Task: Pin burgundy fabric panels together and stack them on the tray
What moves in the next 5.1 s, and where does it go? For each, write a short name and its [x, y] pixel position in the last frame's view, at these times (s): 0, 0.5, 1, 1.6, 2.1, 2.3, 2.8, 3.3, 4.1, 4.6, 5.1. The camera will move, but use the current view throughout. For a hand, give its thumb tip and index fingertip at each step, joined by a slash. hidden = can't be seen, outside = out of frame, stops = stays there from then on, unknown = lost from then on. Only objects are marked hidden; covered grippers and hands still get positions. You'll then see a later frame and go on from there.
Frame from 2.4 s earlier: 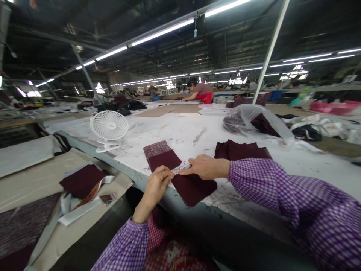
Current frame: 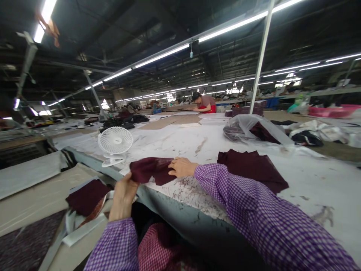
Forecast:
burgundy fabric panel: [151, 169] [162, 175] [200, 199] [203, 191] [203, 190] [203, 190] [203, 189] [203, 189] [201, 191] stops
right hand: [169, 173]/[170, 168] [173, 165]/[172, 174] [197, 192]/[183, 176] [201, 177]/[194, 167] [199, 167]/[196, 169] [200, 168]/[197, 170] [199, 171]/[198, 172] [201, 171]/[195, 173] [201, 176]/[186, 179] [200, 176]/[185, 179] [196, 177]/[181, 182]

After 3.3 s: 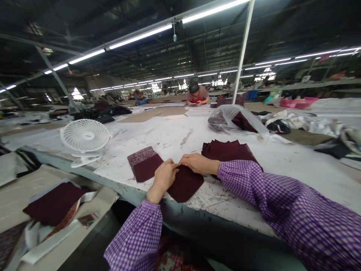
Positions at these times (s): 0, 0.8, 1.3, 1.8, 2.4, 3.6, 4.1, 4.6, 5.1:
burgundy fabric panel: [185, 184] [183, 186] [181, 186] [182, 186] [187, 168] [235, 147] [257, 131] [229, 161] [236, 158]
left hand: [175, 169]/[180, 169] [166, 175]/[168, 177] [159, 178]/[161, 177] [157, 180]/[160, 182] [155, 171]/[156, 173] [143, 167]/[144, 168] stops
right hand: [185, 164]/[180, 166] [186, 169]/[171, 173] [184, 168]/[170, 173] [180, 170]/[165, 177] [187, 157]/[190, 155] [224, 120]/[216, 118] [250, 100]/[242, 96] [212, 148]/[200, 142] [210, 125]/[205, 121]

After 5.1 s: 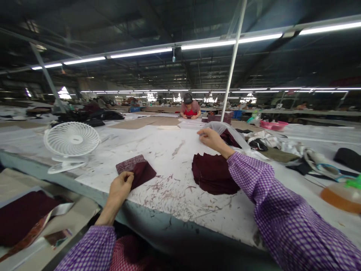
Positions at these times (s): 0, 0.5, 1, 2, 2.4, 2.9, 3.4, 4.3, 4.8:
burgundy fabric panel: [139, 172] [135, 175] [99, 193] [173, 188] [175, 205] [176, 206] stops
left hand: [134, 175]/[135, 176] [119, 169]/[124, 170] [85, 181]/[84, 186] [169, 170]/[170, 179] [172, 180]/[173, 179] [171, 181]/[175, 183] [172, 182]/[177, 183] [157, 189]/[161, 192] [154, 191]/[157, 194]
right hand: [202, 138]/[198, 134] [147, 175]/[148, 175] [146, 176]/[148, 177] [180, 195]/[169, 175] [178, 191]/[171, 172] [182, 177]/[178, 179] [180, 180]/[179, 181] [184, 183]/[176, 186] [178, 185]/[162, 189]

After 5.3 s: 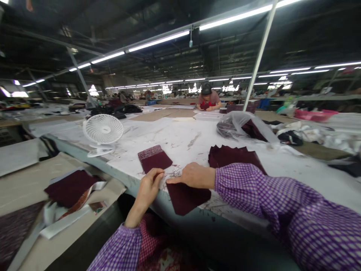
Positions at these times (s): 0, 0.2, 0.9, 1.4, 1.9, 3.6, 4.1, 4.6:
burgundy fabric panel: [237, 157] [237, 157] [237, 157] [247, 163] [260, 134] [186, 180] [254, 162] [254, 162]
burgundy fabric panel: [188, 196] [184, 199] [183, 189] [175, 181] [175, 181] [192, 195] hidden hidden
burgundy fabric panel: [155, 159] [155, 159] [155, 159] [155, 159] [155, 159] [155, 159] [151, 157] [147, 158]
left hand: [163, 174]/[165, 174] [172, 180]/[170, 171] [178, 180]/[179, 182] [214, 172]/[220, 169] [208, 168]/[214, 161] [155, 169]/[156, 169] [138, 159]/[139, 160] [133, 163]/[132, 164]
right hand: [181, 178]/[169, 179] [179, 182]/[169, 178] [217, 153]/[213, 151] [226, 143]/[225, 146] [260, 122]/[256, 119] [193, 172]/[198, 170] [218, 142]/[214, 137] unknown

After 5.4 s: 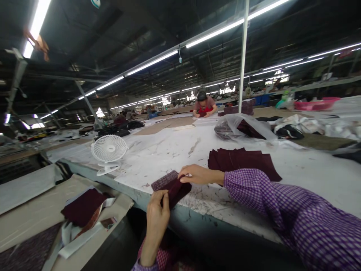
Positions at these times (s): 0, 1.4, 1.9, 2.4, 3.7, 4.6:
burgundy fabric panel: [177, 190] [120, 187] [194, 197] [194, 198] [195, 202] [193, 202]
burgundy fabric panel: hidden [171, 191] [162, 185] stops
left hand: [166, 193]/[169, 193] [119, 188]/[124, 188] [181, 187]/[183, 185] [185, 168]/[183, 184] [188, 179]/[191, 177] [182, 185]/[188, 185]
right hand: [182, 182]/[180, 182] [179, 185]/[176, 183] [197, 191]/[187, 175] [198, 191]/[184, 175] [198, 176]/[196, 177] [200, 182]/[192, 183]

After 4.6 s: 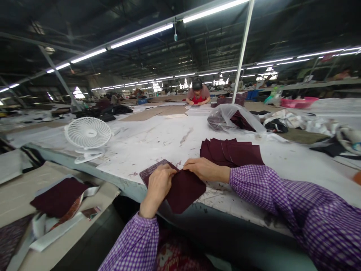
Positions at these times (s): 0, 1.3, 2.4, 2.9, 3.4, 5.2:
burgundy fabric panel: [184, 190] [179, 192] [247, 153] stops
left hand: [172, 173]/[179, 174] [161, 175]/[160, 177] [152, 173]/[154, 181] [147, 173]/[149, 184] [149, 173]/[153, 182] [162, 178]/[166, 176]
right hand: [191, 170]/[183, 172] [178, 177]/[168, 169] [176, 159]/[176, 162] [164, 169]/[162, 166] [162, 175]/[164, 175] unknown

